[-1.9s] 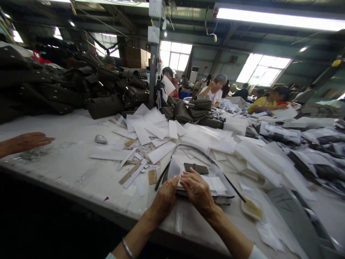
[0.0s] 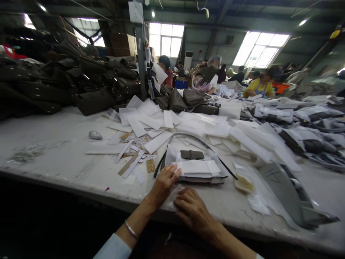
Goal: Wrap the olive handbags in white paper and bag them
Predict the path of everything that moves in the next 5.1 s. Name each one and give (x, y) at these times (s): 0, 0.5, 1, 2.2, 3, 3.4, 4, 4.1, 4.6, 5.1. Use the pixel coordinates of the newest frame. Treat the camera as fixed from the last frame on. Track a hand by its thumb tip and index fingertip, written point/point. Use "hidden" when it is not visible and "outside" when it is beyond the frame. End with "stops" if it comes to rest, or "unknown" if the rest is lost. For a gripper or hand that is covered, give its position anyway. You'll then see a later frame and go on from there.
left hand: (174, 178)/(181, 171) (174, 178)/(182, 170) (176, 179)/(184, 172) (177, 180)/(184, 172) (181, 180)/(181, 174) (180, 170)/(179, 175) (183, 175)/(186, 169) (183, 176)/(186, 170) (183, 179)/(186, 171) (181, 179)/(185, 171)
right hand: (177, 212)/(174, 205) (184, 213)/(176, 199) (178, 207)/(177, 209) (181, 199)/(176, 201) (179, 164)/(178, 167) (180, 162)/(179, 164) (180, 163)/(179, 166) (182, 159)/(179, 160) (186, 170)/(183, 161) (189, 181)/(189, 165)

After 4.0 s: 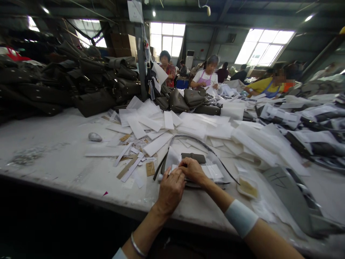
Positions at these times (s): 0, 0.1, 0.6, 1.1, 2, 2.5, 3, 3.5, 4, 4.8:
olive handbag wrapped in white paper: (195, 168) (195, 168) (195, 168) (195, 168) (195, 168) (195, 168) (195, 168) (195, 168) (195, 168) (198, 185)
piece of clear tape: hidden hidden hidden hidden (329, 212) outside (312, 231) (179, 169) (178, 168) hidden
left hand: (183, 180)/(186, 174) (183, 182)/(186, 175) (183, 184)/(186, 176) (181, 184)/(186, 176) (177, 184)/(183, 175) (181, 185)/(184, 175) (179, 186)/(184, 177) (179, 187)/(184, 178) (179, 187)/(184, 177) (189, 214)/(187, 210)
right hand: (180, 167)/(179, 170) (182, 163)/(179, 164) (186, 174)/(184, 165) (190, 186)/(190, 169) (338, 209)/(337, 220) outside (307, 224)/(313, 234) (184, 176)/(184, 175) (178, 171)/(177, 164) (176, 170)/(176, 159)

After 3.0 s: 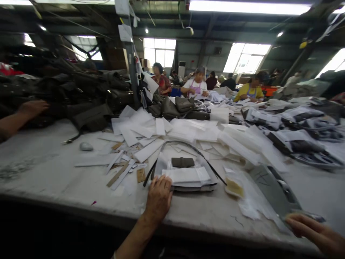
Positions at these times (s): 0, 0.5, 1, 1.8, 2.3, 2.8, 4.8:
olive handbag wrapped in white paper: (184, 173) (184, 173) (184, 173) (185, 186) (189, 187) (182, 187) (182, 187)
piece of clear tape: (282, 219) (167, 172) (168, 171) hidden hidden hidden hidden
left hand: (168, 189)/(172, 180) (168, 190)/(173, 181) (168, 190)/(173, 180) (175, 215)/(174, 211) (145, 169)/(143, 169) (140, 165)/(139, 172) (159, 166)/(162, 163)
right hand: (277, 212)/(284, 222) (172, 178)/(172, 178) (168, 175)/(167, 168) (165, 174)/(166, 163) (162, 183)/(162, 169) (165, 169)/(164, 160) (164, 169)/(165, 168)

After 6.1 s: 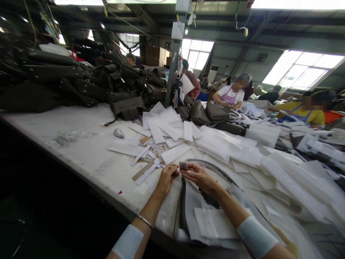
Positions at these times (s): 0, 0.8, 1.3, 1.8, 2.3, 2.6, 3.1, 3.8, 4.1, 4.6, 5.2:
brown cardboard tag: (183, 166) (179, 168) (176, 169) (177, 172) (170, 182) (170, 182) (170, 182) (170, 182) (170, 182) (170, 182) hidden
white foam sleeve: (176, 153) (176, 153) (176, 153) (176, 153) (176, 153) (176, 153) (176, 153) (176, 153) (176, 153) (176, 153) (226, 166)
left hand: (178, 167)/(177, 167) (183, 176)/(189, 169) (176, 165)/(176, 169) (176, 166)/(178, 169) (176, 163)/(178, 169) (165, 146)/(168, 146) (176, 130)/(175, 127) (185, 144)/(183, 143) (178, 130)/(177, 125) (163, 136)/(161, 131) (212, 155)/(214, 156)
right hand: (187, 171)/(184, 168) (184, 171)/(180, 169) (183, 169)/(180, 166) (179, 174)/(177, 178) (181, 176)/(178, 178) (179, 176)/(178, 178) (179, 177)/(177, 178) (179, 177)/(177, 178) (178, 178)/(177, 180) (179, 178)/(177, 179) (179, 177)/(176, 174)

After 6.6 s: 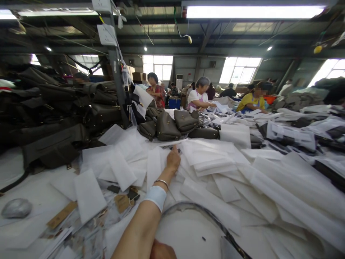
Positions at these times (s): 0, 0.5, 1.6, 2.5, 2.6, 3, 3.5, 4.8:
coiled shoulder strap: (176, 150) (175, 147) outside outside outside outside outside outside
left hand: (183, 156)/(180, 151) (176, 150)/(172, 150) (160, 253)/(173, 244) (160, 237)/(169, 224) (167, 237)/(171, 226) (176, 252)/(177, 241) (183, 246)/(179, 238) (174, 247)/(178, 243)
right hand: outside/(135, 252) outside outside (181, 245)/(171, 228) (180, 237)/(174, 223) (182, 246)/(182, 242) unknown

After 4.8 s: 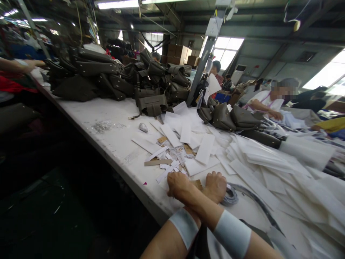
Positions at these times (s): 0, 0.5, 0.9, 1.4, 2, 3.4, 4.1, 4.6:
olive handbag wrapped in white paper: (232, 248) (232, 248) (232, 248) (232, 248) (232, 248) (239, 258) (235, 258) (236, 258)
long brown cardboard strip: (175, 178) (176, 172) (194, 154) (157, 162) stops
right hand: (170, 193)/(169, 184) (182, 172)/(183, 171) (209, 167)/(202, 164) (252, 194)/(248, 189) (246, 204)/(247, 204) (237, 188)/(229, 181) (228, 182)/(231, 181) (231, 186)/(235, 188)

